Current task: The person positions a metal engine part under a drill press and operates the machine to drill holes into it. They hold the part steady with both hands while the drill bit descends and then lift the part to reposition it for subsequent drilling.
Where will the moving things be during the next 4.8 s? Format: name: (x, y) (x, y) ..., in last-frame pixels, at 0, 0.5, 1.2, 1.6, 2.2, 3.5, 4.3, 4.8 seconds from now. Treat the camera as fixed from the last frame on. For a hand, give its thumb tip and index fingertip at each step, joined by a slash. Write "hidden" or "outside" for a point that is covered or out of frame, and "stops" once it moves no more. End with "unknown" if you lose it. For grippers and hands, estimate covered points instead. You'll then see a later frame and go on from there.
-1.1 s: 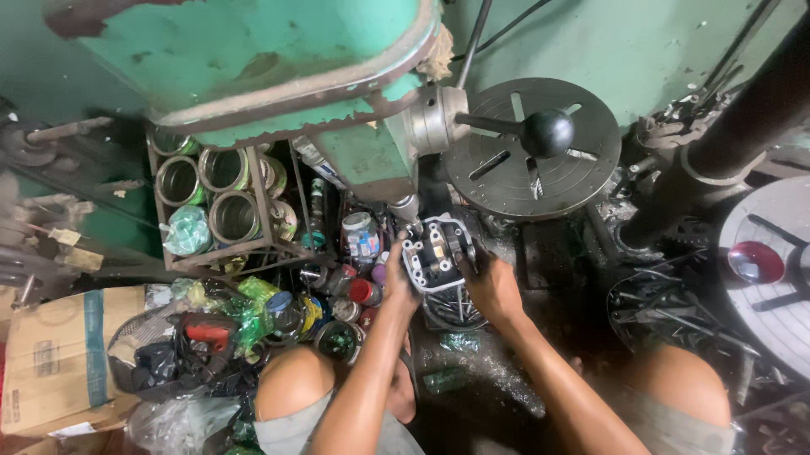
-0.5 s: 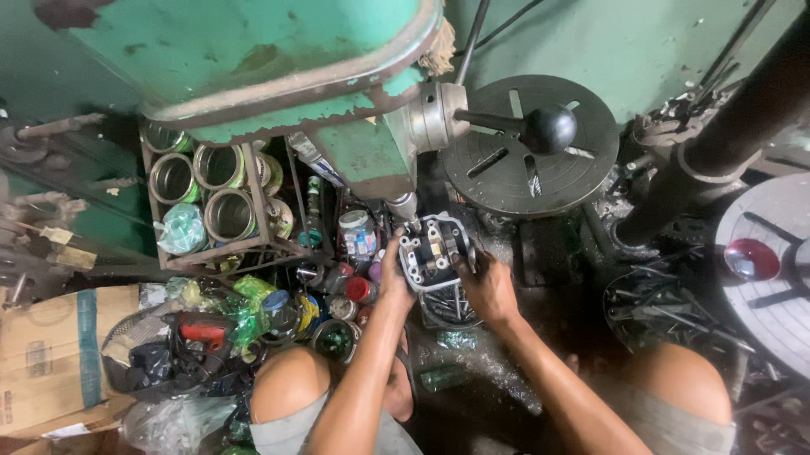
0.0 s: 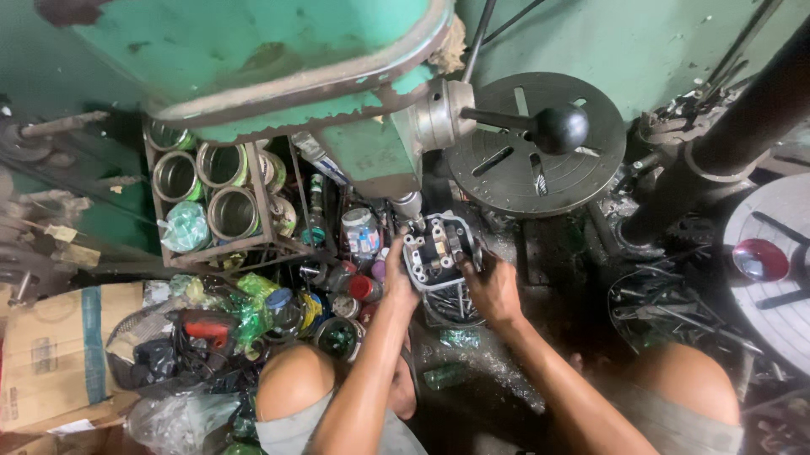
metal engine cylinder head: (438, 257) (437, 260) (432, 269) (436, 271) (429, 283) (431, 321) (444, 334) (450, 341)
small metal hand tool: hidden hidden (431, 215) (454, 222) (488, 287) (519, 355) (520, 341) (532, 343)
left hand: (408, 232)/(426, 236) (409, 233)/(423, 238) (416, 236)/(422, 246) (412, 241)/(420, 250) (439, 283)/(417, 280) (452, 369)/(405, 313) (421, 316)/(423, 304) (415, 305)/(419, 311)
right hand: (459, 265)/(464, 273) (457, 265)/(462, 274) (406, 246)/(430, 232) (439, 234)/(446, 226) (464, 293)/(454, 280) (463, 348)/(463, 334) (484, 330)/(471, 308) (493, 327)/(471, 311)

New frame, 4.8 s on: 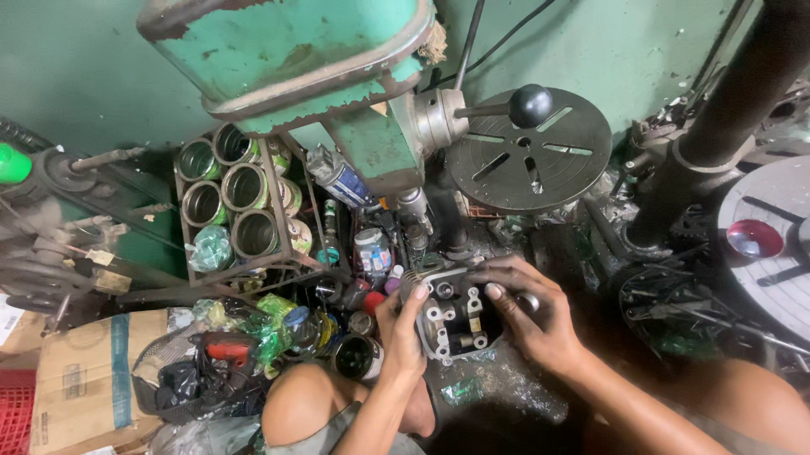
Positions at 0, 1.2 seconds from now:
metal engine cylinder head: (456, 315) (471, 320)
small metal hand tool: (528, 302) (549, 269)
left hand: (423, 288)/(427, 296) (445, 296)/(449, 293)
right hand: (492, 291)/(472, 279) (522, 256)/(516, 277)

